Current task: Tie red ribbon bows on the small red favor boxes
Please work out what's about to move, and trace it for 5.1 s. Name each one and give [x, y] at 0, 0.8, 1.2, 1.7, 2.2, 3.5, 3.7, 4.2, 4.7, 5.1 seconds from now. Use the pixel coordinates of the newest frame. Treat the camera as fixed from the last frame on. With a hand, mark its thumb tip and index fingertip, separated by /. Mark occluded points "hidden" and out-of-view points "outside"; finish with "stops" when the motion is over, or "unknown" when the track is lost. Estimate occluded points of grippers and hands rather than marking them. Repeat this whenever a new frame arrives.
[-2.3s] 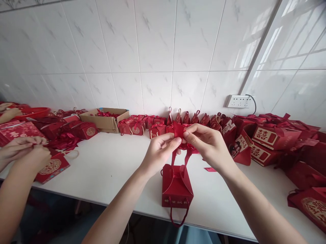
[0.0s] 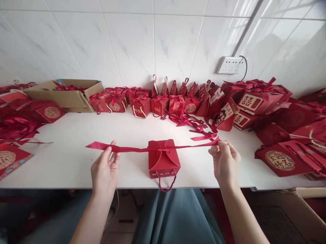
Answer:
red satin ribbon: [162, 149] [165, 152] [171, 152] [168, 151] [164, 152] [165, 155] [164, 153] [166, 152] [165, 152] [163, 153]
left hand: [112, 146]/[112, 147] [120, 150]/[113, 140] [167, 151]/[167, 152] [157, 148]/[157, 144] [145, 154]/[138, 164] [141, 159]/[131, 165] [142, 161]/[137, 166] [149, 153]/[141, 160] [137, 152]/[141, 152] [152, 135]/[150, 140]
right hand: [218, 140]/[222, 151] [221, 143]/[219, 144] [177, 151]/[183, 158] [181, 147]/[183, 152] [184, 146]/[188, 158] [190, 153]/[193, 157] [187, 155]/[187, 158] [182, 149]/[186, 152] [189, 150]/[183, 149] [175, 139]/[177, 142]

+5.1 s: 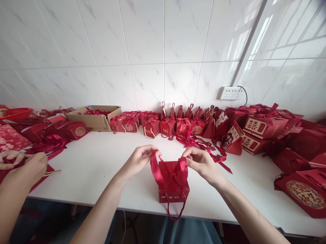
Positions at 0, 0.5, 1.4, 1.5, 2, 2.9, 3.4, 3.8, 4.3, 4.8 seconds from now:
red satin ribbon: [171, 172] [172, 155] [173, 147] [173, 149] [173, 175] stops
left hand: [161, 154]/[159, 159] [168, 134]/[171, 138] [171, 122]/[166, 134] [165, 123]/[163, 135] [147, 160]/[144, 170] [159, 169]/[152, 182] [159, 173]/[156, 196] [158, 171]/[151, 187] [161, 179]/[154, 186] [147, 182]/[139, 190]
right hand: [181, 158]/[183, 162] [178, 142]/[181, 148] [178, 134]/[180, 142] [184, 136]/[185, 145] [193, 164]/[194, 175] [186, 173]/[194, 180] [185, 175]/[193, 182] [186, 177]/[194, 182] [186, 176]/[194, 182] [200, 180]/[202, 182]

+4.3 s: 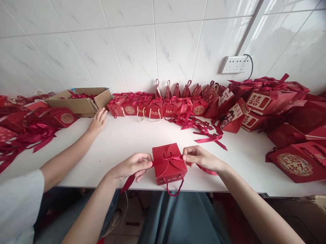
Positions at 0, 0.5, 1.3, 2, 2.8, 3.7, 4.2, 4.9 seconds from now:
red satin ribbon: [168, 159] [168, 158] [167, 135] [169, 125] [170, 129] [174, 127] [176, 122] [171, 156]
left hand: [154, 162]/[148, 168] [141, 166]/[134, 173] [155, 116]/[165, 111] [161, 119]/[168, 105] [165, 152]/[167, 150] [169, 158]/[169, 159] [165, 150]/[167, 150] [143, 151]/[150, 150]
right hand: [181, 157]/[188, 162] [195, 160]/[197, 161] [176, 120]/[178, 131] [180, 111]/[183, 128] [172, 117]/[172, 133] [176, 112]/[173, 125] [190, 118]/[183, 129] [222, 149]/[216, 158]

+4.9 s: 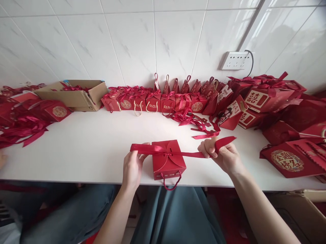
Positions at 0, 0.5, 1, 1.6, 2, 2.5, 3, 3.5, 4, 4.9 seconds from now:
red satin ribbon: [169, 152] [162, 154] [174, 156] [173, 155] [169, 154] [168, 155] [167, 155] [162, 151] [162, 154] [161, 148]
left hand: [140, 147]/[147, 146] [126, 156]/[122, 142] [170, 154]/[169, 155] [167, 153]/[166, 153] [153, 154]/[145, 165] [149, 156]/[141, 166] [152, 155]/[147, 158] [145, 149]/[146, 152] [153, 153]/[149, 156] [158, 148]/[157, 152]
right hand: [220, 145]/[213, 154] [193, 145]/[191, 154] [181, 150]/[188, 160] [182, 150]/[190, 160] [184, 155]/[188, 161] [186, 154]/[191, 160] [175, 152]/[174, 155] [169, 149]/[167, 149] [170, 148]/[168, 149] [169, 147]/[165, 148]

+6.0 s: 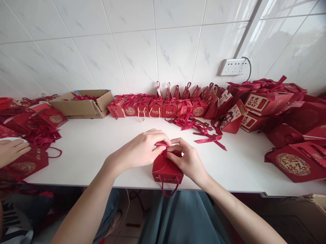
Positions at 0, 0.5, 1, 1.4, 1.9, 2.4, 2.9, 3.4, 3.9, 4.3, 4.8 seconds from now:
small square red favor box: [168, 167] [168, 166] [169, 165] [169, 166] [169, 165] [169, 166] [169, 167] [169, 167] [154, 168] [143, 168] [143, 168]
red satin ribbon: [165, 148] [166, 149] [166, 152] [167, 154] [168, 153] [167, 155] [168, 156] [169, 156] [153, 157] [142, 157] [143, 160]
left hand: [160, 146]/[169, 149] [167, 144]/[174, 146] [164, 150]/[166, 151] [162, 158]/[164, 158] [164, 155]/[164, 160] [168, 158]/[166, 162] [167, 154]/[168, 164] [167, 153]/[166, 165] [148, 155]/[152, 164] [138, 155]/[141, 165] [137, 158]/[135, 164]
right hand: [169, 153]/[168, 146] [169, 155]/[168, 140] [169, 154]/[172, 136] [173, 155]/[173, 150] [173, 155]/[172, 151] [172, 153]/[171, 154] [172, 153]/[172, 155] [173, 161]/[173, 162] [156, 158]/[155, 161] [148, 159]/[146, 163] [153, 160]/[149, 164]

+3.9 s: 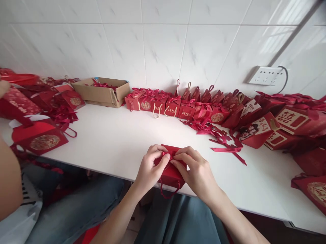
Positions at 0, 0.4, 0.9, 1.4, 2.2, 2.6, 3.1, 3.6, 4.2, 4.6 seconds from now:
small square red favor box: [171, 168] [159, 166] [160, 166] [159, 163] [169, 165] [183, 165] [186, 165] stops
red satin ribbon: [171, 156] [161, 154] [161, 157] [161, 154] [169, 156] [183, 159] [185, 159] stops
left hand: [167, 153]/[169, 163] [156, 151]/[158, 162] [155, 154]/[152, 160] [154, 155]/[150, 162] [162, 157]/[160, 164] [174, 157]/[169, 165] [172, 155]/[169, 165] [173, 157]/[165, 167] [172, 157]/[166, 168] [174, 164]/[168, 160]
right hand: [175, 158]/[173, 161] [167, 157]/[163, 161] [172, 159]/[167, 162] [177, 159]/[169, 160] [175, 160]/[184, 171] [189, 163]/[196, 172] [198, 163]/[202, 169] [199, 163]/[207, 180] [202, 160]/[208, 173] [214, 158]/[208, 169]

